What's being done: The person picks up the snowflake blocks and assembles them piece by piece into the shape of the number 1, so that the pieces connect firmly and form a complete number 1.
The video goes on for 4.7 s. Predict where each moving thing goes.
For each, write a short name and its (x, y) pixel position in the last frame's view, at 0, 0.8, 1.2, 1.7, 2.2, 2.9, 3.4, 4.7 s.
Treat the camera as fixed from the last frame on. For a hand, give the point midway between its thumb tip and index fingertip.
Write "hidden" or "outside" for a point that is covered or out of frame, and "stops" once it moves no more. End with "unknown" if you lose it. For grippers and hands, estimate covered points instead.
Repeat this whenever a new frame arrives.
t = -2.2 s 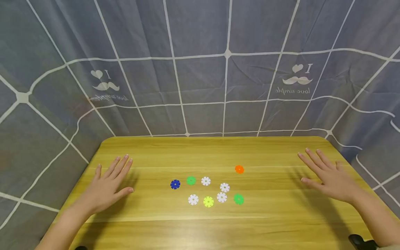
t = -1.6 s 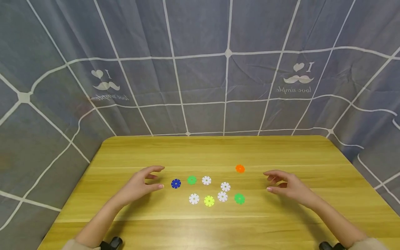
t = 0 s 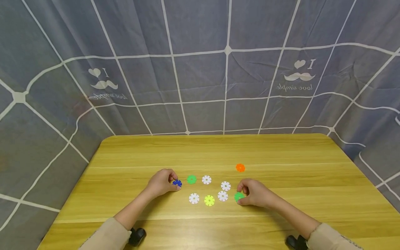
blue snowflake block: (177, 183) (178, 182) (179, 182) (179, 183) (186, 181) (200, 183) (208, 183) (209, 192)
green snowflake block: (239, 197) (240, 197) (241, 191) (241, 186) (236, 182) (223, 176) (218, 176) (212, 185)
left hand: (176, 186) (178, 185) (178, 185) (178, 182) (186, 182) (199, 183) (208, 182) (209, 188)
right hand: (237, 199) (238, 199) (238, 195) (239, 187) (233, 183) (221, 176) (216, 175) (211, 185)

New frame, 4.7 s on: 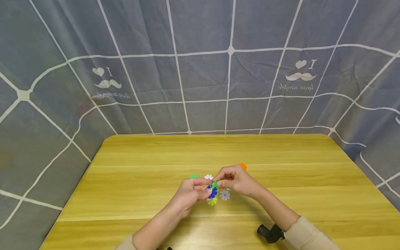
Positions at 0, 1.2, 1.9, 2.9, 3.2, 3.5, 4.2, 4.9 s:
blue snowflake block: (212, 192) (217, 190) (218, 195) (216, 197) (217, 197) (216, 197) stops
right hand: (213, 185) (218, 178) (216, 183) (236, 165) (241, 165) (242, 165) (239, 168) (234, 169)

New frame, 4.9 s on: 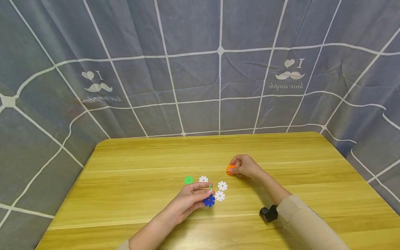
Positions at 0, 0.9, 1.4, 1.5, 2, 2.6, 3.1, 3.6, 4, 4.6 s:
blue snowflake block: (209, 201) (207, 199) (207, 199) (206, 199) (205, 197) (204, 196) (202, 195) (202, 194) (202, 195) (202, 198)
orange snowflake block: (231, 169) (218, 170) (210, 175) (210, 176) (208, 177) (207, 177) (205, 176) (205, 174) (205, 176) (206, 179)
left hand: (210, 189) (208, 187) (207, 187) (207, 187) (206, 186) (206, 184) (204, 184) stops
right hand: (228, 169) (216, 169) (208, 174) (208, 175) (206, 177) (206, 176) (204, 175) (205, 173) (205, 174) (205, 177)

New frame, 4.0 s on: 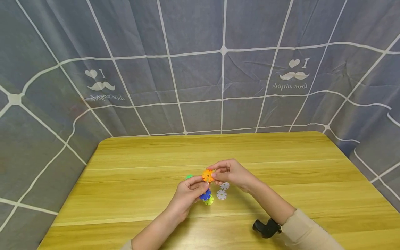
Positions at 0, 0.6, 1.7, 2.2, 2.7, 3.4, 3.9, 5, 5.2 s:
orange snowflake block: (208, 176) (209, 179) (209, 183) stops
white snowflake block: (224, 185) (224, 185) (224, 185) (224, 185) (224, 185) (224, 185) (225, 185) (219, 174) (215, 173)
right hand: (208, 173) (208, 177) (209, 180) (216, 176) (223, 178) (222, 184) (223, 187) (217, 173) (213, 171)

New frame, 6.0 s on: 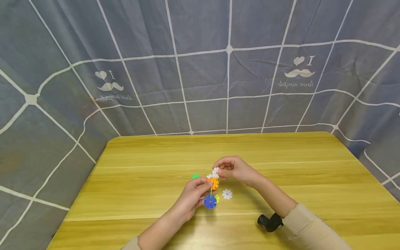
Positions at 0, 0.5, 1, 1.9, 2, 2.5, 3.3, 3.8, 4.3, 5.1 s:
white snowflake block: (216, 172) (215, 174) (213, 178) (214, 174) (214, 174) (214, 174) (214, 178) (213, 180) (209, 176) (208, 175)
right hand: (214, 171) (213, 174) (211, 178) (211, 172) (211, 173) (211, 173) (210, 178) (211, 176) (219, 180) (225, 195)

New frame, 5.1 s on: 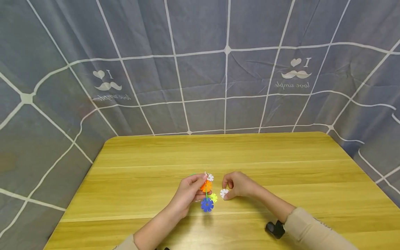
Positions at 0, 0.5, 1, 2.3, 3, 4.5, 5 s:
blue snowflake block: (208, 205) (207, 205) (208, 207) (207, 211) (205, 210) (210, 210) (212, 212)
green snowflake block: (207, 195) (207, 195) (208, 198) (209, 202) (207, 201) (211, 201) (212, 203)
orange snowflake block: (206, 186) (206, 186) (208, 188) (211, 192) stops
white snowflake block: (206, 175) (206, 175) (207, 178) (211, 182) stops
white snowflake block: (224, 193) (226, 190) (221, 178) (213, 171) (212, 172) stops
right hand: (222, 195) (223, 189) (219, 176) (210, 169) stops

